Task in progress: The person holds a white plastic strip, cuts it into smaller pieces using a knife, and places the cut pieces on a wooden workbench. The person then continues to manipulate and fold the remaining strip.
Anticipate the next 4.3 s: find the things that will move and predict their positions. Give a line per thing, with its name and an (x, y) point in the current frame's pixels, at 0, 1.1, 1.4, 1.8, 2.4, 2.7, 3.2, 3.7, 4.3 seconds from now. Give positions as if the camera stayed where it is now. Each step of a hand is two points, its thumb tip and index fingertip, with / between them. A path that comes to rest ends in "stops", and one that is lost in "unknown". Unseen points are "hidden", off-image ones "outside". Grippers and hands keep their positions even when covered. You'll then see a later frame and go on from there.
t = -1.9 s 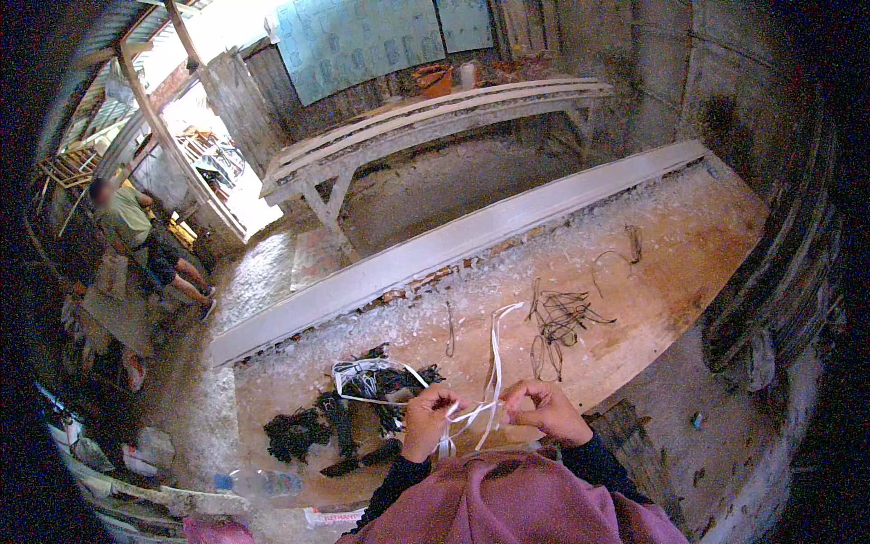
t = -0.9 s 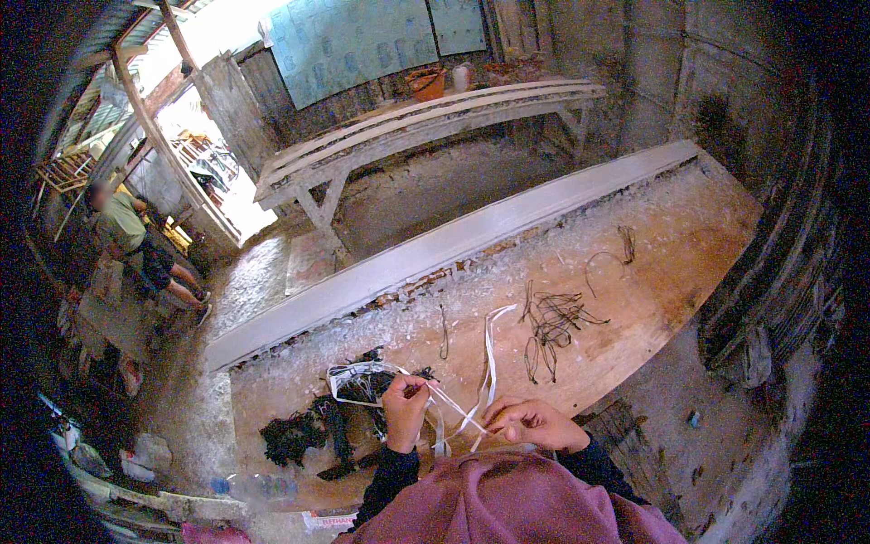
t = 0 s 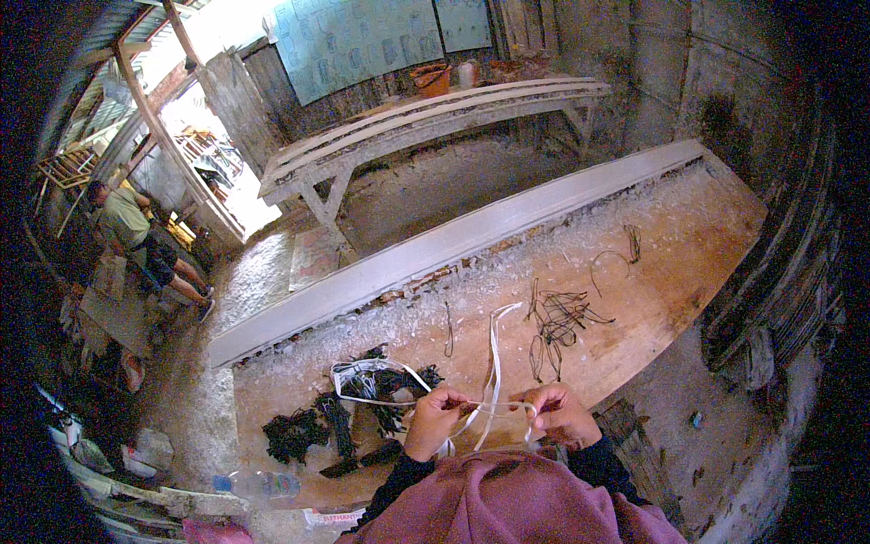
white plastic strip: (498, 405) (462, 400) (460, 425) (498, 391) (520, 402) (495, 390) (500, 387) (528, 403) (555, 327)
left hand: (470, 404)/(468, 402) (430, 389)/(423, 392) (436, 387)/(433, 387) (468, 405)/(465, 405) (505, 448)/(499, 447) (456, 404)/(459, 404) (461, 398)/(460, 407) (511, 439)/(504, 441) (489, 421)/(490, 413)
right hand: (530, 423)/(529, 419) (508, 418)/(507, 409) (492, 462)/(483, 459) (527, 419)/(534, 412) (541, 372)/(539, 363) (532, 388)/(533, 387) (547, 368)/(545, 374) (549, 363)/(547, 373) (574, 347)/(573, 343)

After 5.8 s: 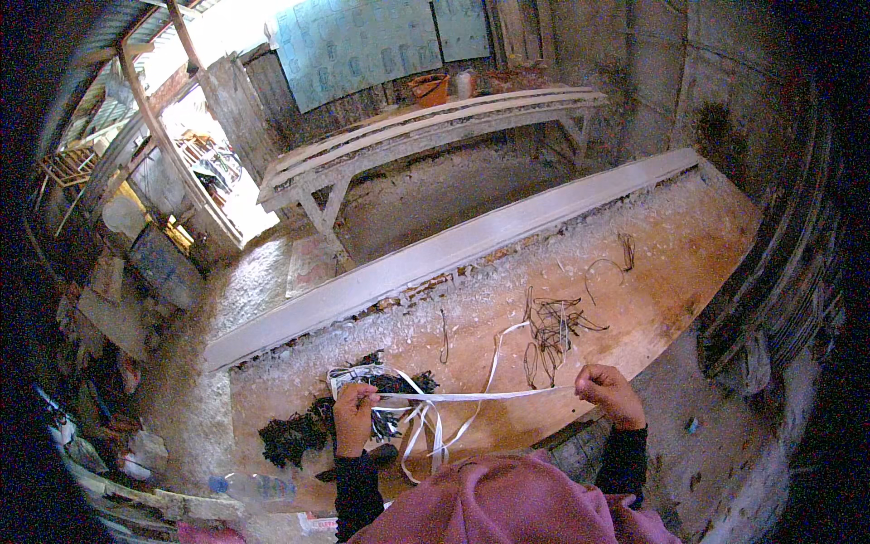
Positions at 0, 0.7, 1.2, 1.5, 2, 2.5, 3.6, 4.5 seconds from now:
white plastic strip: (473, 396) (475, 389) (471, 389) (466, 382) (457, 375) (448, 383) (428, 382) (476, 375)
left hand: (374, 397)/(373, 393) (472, 404)/(478, 405) (482, 408)/(484, 405) (482, 410)/(482, 403) (475, 405)/(477, 408) (459, 397)/(463, 401) (459, 400)/(461, 401) (481, 414)/(478, 412)
right hand: (577, 383)/(580, 395) (501, 394)/(497, 393) (489, 403)/(488, 401) (488, 406)/(487, 402) (480, 416)/(483, 416) (483, 424)/(472, 414) (486, 411)/(485, 407) (494, 416)/(493, 409)

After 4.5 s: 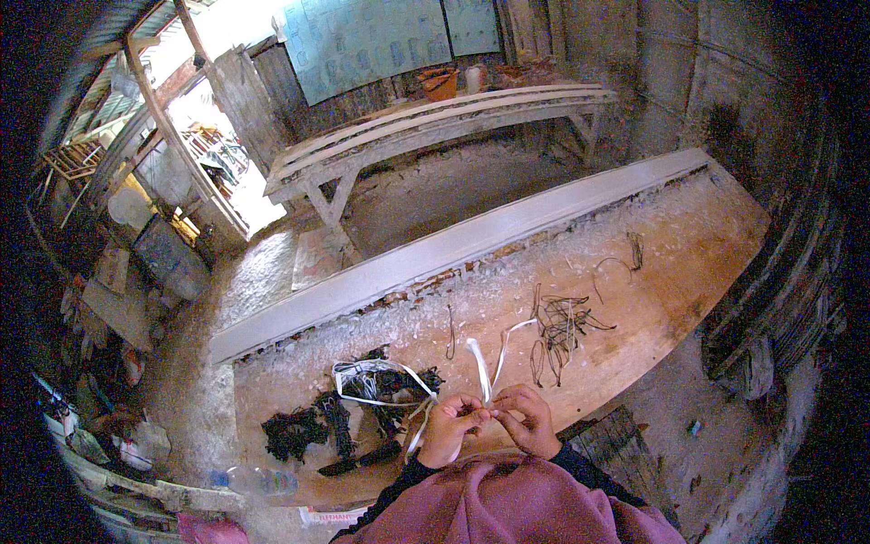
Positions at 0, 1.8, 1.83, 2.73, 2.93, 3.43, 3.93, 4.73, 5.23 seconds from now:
white plastic strip: (483, 373) (486, 417) (486, 417) (478, 402) (475, 406) (478, 394) (486, 392) (476, 417) (479, 411)
left hand: (486, 412)/(483, 410) (476, 417)/(476, 412) (477, 417)/(477, 412) (465, 412)/(467, 412) (454, 402)/(454, 402) (484, 427)/(474, 384) (467, 417)/(467, 398) (451, 412)/(454, 406) (471, 428)/(469, 431)
right hand: (499, 414)/(498, 407) (491, 419)/(485, 421) (492, 418)/(485, 421) (482, 422)/(496, 419) (481, 423)/(496, 422) (486, 412)/(486, 407) (519, 390)/(503, 387) (513, 411)/(498, 408) (504, 408)/(507, 400)

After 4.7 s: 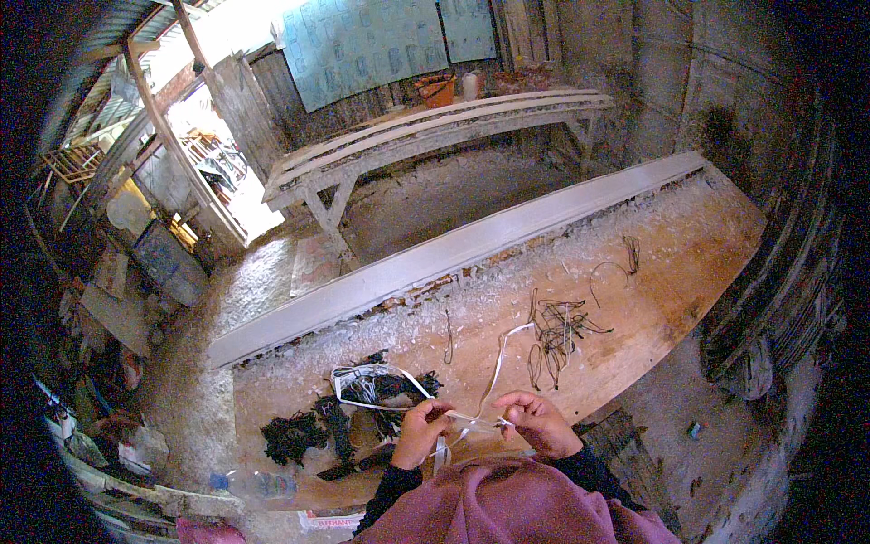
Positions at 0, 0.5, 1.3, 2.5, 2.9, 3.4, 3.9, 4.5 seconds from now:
white plastic strip: (474, 420) (477, 414) (433, 422) (447, 417) (450, 432) (514, 427) (446, 420) (467, 426)
left hand: (450, 416)/(453, 410) (470, 431)/(467, 434) (417, 393)/(410, 396) (421, 399)/(411, 398) (427, 409)/(426, 407) (500, 464)/(501, 458) (419, 400)/(412, 400) (451, 408)/(448, 405)
right hand: (511, 413)/(497, 410) (502, 411)/(506, 403) (473, 461)/(459, 453) (493, 432)/(488, 425) (482, 455)/(477, 453) (513, 393)/(513, 386) (482, 441)/(473, 435) (480, 445)/(480, 441)

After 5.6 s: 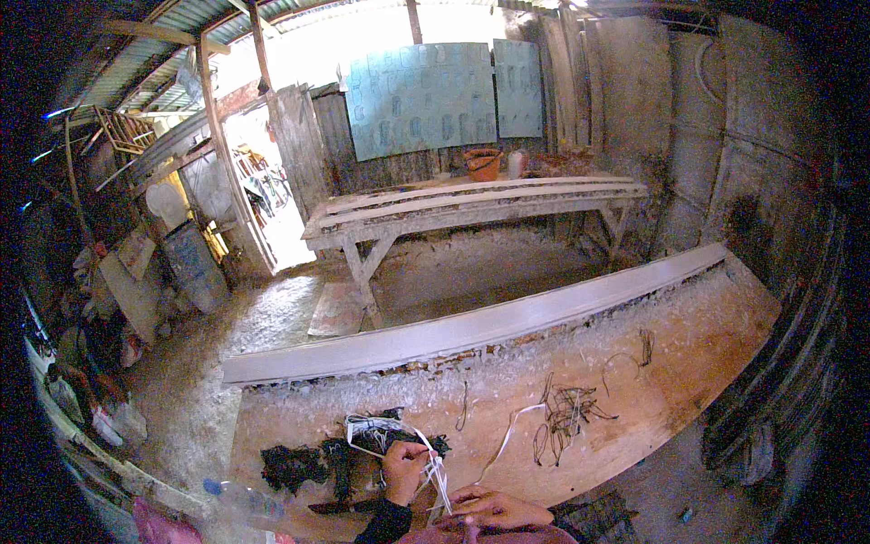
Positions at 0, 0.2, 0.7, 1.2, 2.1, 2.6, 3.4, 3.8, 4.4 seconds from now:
white plastic strip: (442, 488) (451, 492) (511, 487) (518, 476) (506, 473) (514, 484) (576, 417) hidden hidden
white plastic strip: (502, 446) (502, 446) (502, 446) (502, 446) (502, 446) (502, 446) (502, 446) (507, 451) (470, 467)
left hand: (429, 452)/(424, 454) (432, 459)/(431, 458) (493, 500)/(493, 495) (497, 507)/(499, 508) (472, 488)/(470, 493) (499, 511)/(493, 511) (479, 502)/(482, 484) (470, 495)/(477, 483) (410, 458)/(412, 452)
right hand: (470, 521)/(458, 514) (475, 519)/(463, 513) (519, 461)/(525, 460) (533, 447)/(533, 443) (550, 448)/(541, 454) (531, 456)/(529, 465) (579, 442)/(583, 432) (509, 484)/(517, 456) (525, 476)/(527, 481)

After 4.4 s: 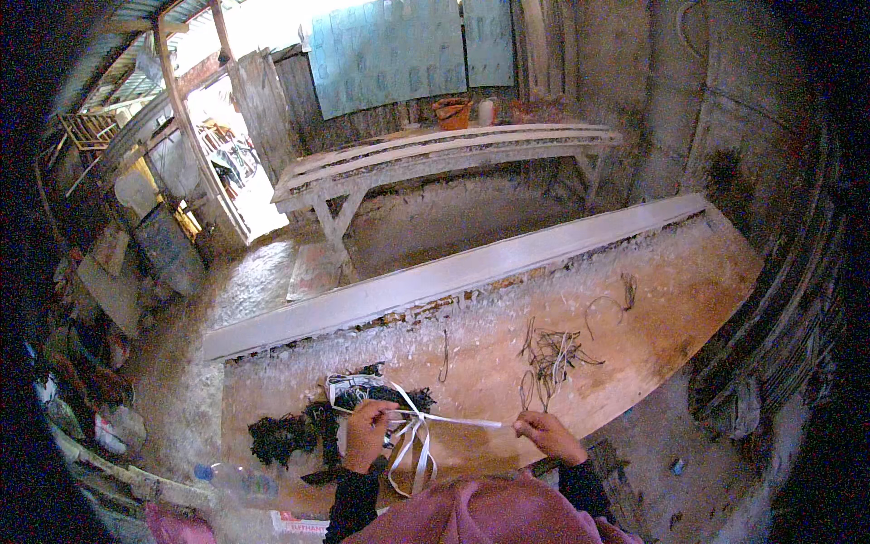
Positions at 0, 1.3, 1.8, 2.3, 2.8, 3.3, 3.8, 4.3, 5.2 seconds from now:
white plastic strip: (455, 420) (466, 355) (473, 384) (467, 384) (459, 395) (455, 400) (447, 400) (453, 401) (495, 413)
left hand: (394, 415)/(395, 409) (463, 422)/(467, 424) (480, 436)/(481, 418) (473, 432)/(475, 425) (461, 421)/(466, 423) (456, 420)/(458, 422) (464, 428)/(457, 424) (458, 427)/(449, 426) (468, 430)/(468, 431)
right hand: (514, 427)/(516, 432) (486, 428)/(484, 426) (481, 429)/(482, 423) (479, 432)/(480, 430) (477, 438)/(471, 435) (474, 445)/(469, 436) (484, 428)/(482, 426) (474, 438)/(474, 436) (483, 444)/(480, 434)

